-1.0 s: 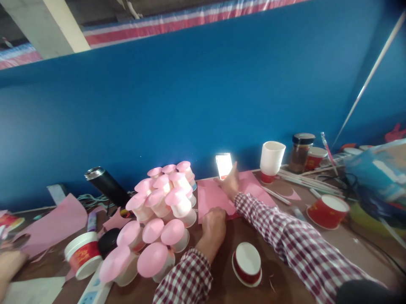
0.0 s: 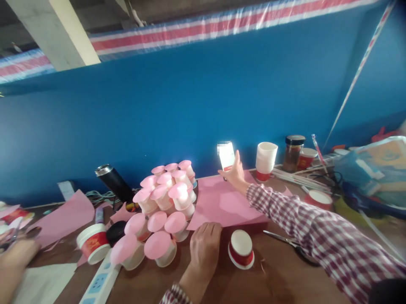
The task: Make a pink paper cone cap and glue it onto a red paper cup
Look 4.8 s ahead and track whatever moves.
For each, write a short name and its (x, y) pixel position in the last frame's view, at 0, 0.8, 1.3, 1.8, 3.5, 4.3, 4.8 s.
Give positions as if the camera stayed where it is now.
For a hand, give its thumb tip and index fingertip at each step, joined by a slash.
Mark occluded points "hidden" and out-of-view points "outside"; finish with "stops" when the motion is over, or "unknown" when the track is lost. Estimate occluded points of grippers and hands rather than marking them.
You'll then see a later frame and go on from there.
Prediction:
smartphone with lit screen: (227, 156) (226, 164) stops
pink paper sheet: (228, 205) hidden hidden hidden (246, 277) (257, 294) outside
red paper cup: (241, 249) (241, 249) (241, 249) (241, 249) outside outside (280, 279)
right hand: (220, 170)/(238, 150) (220, 173)/(236, 160) (217, 173)/(232, 160) (221, 174)/(232, 162) outside outside outside/(276, 277)

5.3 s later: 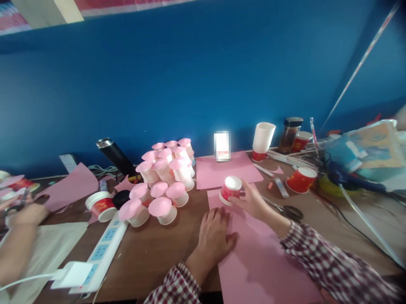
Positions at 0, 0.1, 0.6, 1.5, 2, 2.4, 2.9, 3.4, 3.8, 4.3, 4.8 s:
red paper cup: (231, 190) (224, 189) (220, 192) (220, 193) (220, 193) (220, 194) (218, 194) (217, 195) (213, 198) (212, 203) (212, 206)
left hand: (236, 234)/(232, 215) (236, 235)/(231, 215) (236, 234)/(227, 220) (226, 225)/(224, 222) (226, 225)/(225, 221) (216, 207)/(212, 197) (221, 196)/(212, 183) (223, 195)/(213, 184) (220, 197)/(209, 186) (220, 199)/(208, 188) (219, 202)/(208, 191)
right hand: (229, 197)/(231, 182) (223, 196)/(225, 182) (216, 198)/(219, 185) (216, 198)/(219, 186) (216, 198)/(219, 186) (217, 199)/(218, 186) (220, 199)/(219, 186) (234, 183)/(235, 172) (245, 176)/(243, 176) stops

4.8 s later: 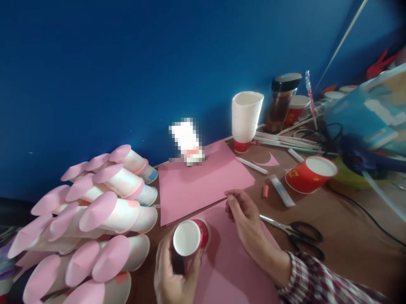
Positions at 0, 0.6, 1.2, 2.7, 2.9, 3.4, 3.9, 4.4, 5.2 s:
red paper cup: (191, 239) (192, 239) (191, 244) (189, 248) (191, 247) (188, 246) (191, 238) (191, 239) (191, 242)
white pen: (252, 166) (252, 166) (252, 166) (252, 166) (250, 160) (223, 167) (184, 193) (174, 221) (170, 235)
left hand: (196, 248)/(176, 231) (198, 247)/(177, 230) (198, 251)/(178, 231) (197, 254)/(173, 232) (197, 254)/(184, 236) (196, 257)/(186, 237) (199, 253)/(188, 231) (199, 253)/(187, 228) (193, 258)/(187, 231)
right hand: (230, 196)/(227, 195) (222, 202)/(220, 196) (220, 212)/(218, 202) unknown

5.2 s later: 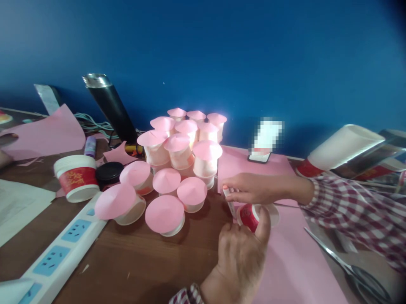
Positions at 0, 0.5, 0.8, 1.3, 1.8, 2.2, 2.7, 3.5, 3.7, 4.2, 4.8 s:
red paper cup: (256, 217) (256, 216) (256, 216) (256, 215) (257, 216) (258, 216) (259, 216) (263, 216) (263, 217) (273, 226) (275, 230)
white pen: (230, 202) (232, 199) (234, 195) (241, 189) (255, 186) (276, 191) (314, 211) (356, 269) (361, 277) outside (281, 289)
left hand: (248, 232)/(260, 207) (248, 233)/(259, 206) (251, 231)/(261, 205) (252, 231)/(261, 207) (250, 232)/(260, 208) (257, 230)/(258, 208) (260, 231)/(256, 206) (263, 232)/(256, 205) (263, 233)/(257, 205) (256, 229)/(265, 217) (257, 232)/(264, 221)
right hand: (228, 198)/(238, 200) (228, 195)/(238, 198) (230, 189)/(240, 193) (238, 182)/(243, 188) (253, 179)/(254, 184) (271, 185)/(270, 190) (297, 202)/(294, 206) (318, 240)/(311, 241) (319, 244)/(311, 244) (347, 293)/(324, 273) (255, 278)/(248, 268)

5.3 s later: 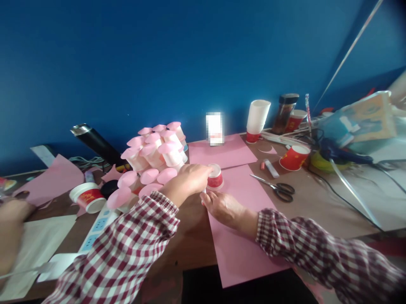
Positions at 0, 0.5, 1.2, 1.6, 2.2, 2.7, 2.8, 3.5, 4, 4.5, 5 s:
red paper cup: (214, 177) (214, 176) (215, 176) (214, 176) (214, 176) (210, 164) (204, 157) (214, 154) (240, 150) (247, 150) (247, 150)
white pen: (205, 194) (206, 193) (223, 194) (230, 183) (249, 165) (254, 163) (254, 162) (263, 152) (268, 150) (275, 149) (271, 149)
left hand: (203, 184)/(210, 177) (203, 183)/(212, 174) (199, 178)/(212, 172) (200, 176)/(212, 170) (204, 178)/(212, 172) (211, 163)/(207, 152) (205, 158)/(202, 142) (214, 157)/(208, 145) (243, 148)/(238, 138) (241, 154)/(237, 143) (209, 188)/(206, 182)
right hand: (205, 200)/(204, 198) (207, 200)/(206, 199) (229, 198)/(225, 200) (238, 184)/(233, 182) (255, 163)/(250, 168) (264, 160)/(259, 162) (266, 159)/(261, 161) (268, 156)/(270, 158) (271, 155)/(269, 154) (275, 155)/(270, 156) (272, 155)/(272, 154)

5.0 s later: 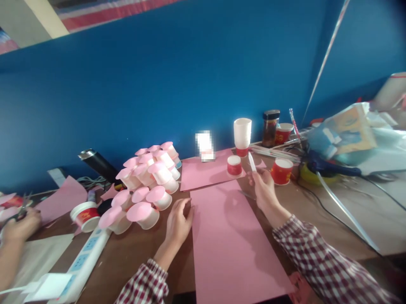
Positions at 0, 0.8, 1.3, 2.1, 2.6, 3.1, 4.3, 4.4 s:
white pen: (252, 165) (255, 171) (247, 179) (242, 175) (229, 186) (221, 184) (216, 191) (216, 192)
small orange-pink pen cap: (250, 181) (250, 181) hidden hidden (218, 192) (208, 186) (208, 189) (208, 189)
left hand: (194, 206)/(192, 199) (195, 213)/(196, 204) (195, 214)/(195, 204) (212, 191)/(212, 188) (216, 194)/(217, 193) (204, 187)/(204, 185) (199, 186)/(204, 188) (199, 186)/(205, 189)
right hand: (253, 171)/(254, 170) (254, 175)/(257, 179) (249, 180)/(252, 180) (229, 182)/(233, 181) (216, 194)/(222, 194) (224, 187)/(225, 194) (222, 195)/(221, 196) (221, 194)/(221, 196)

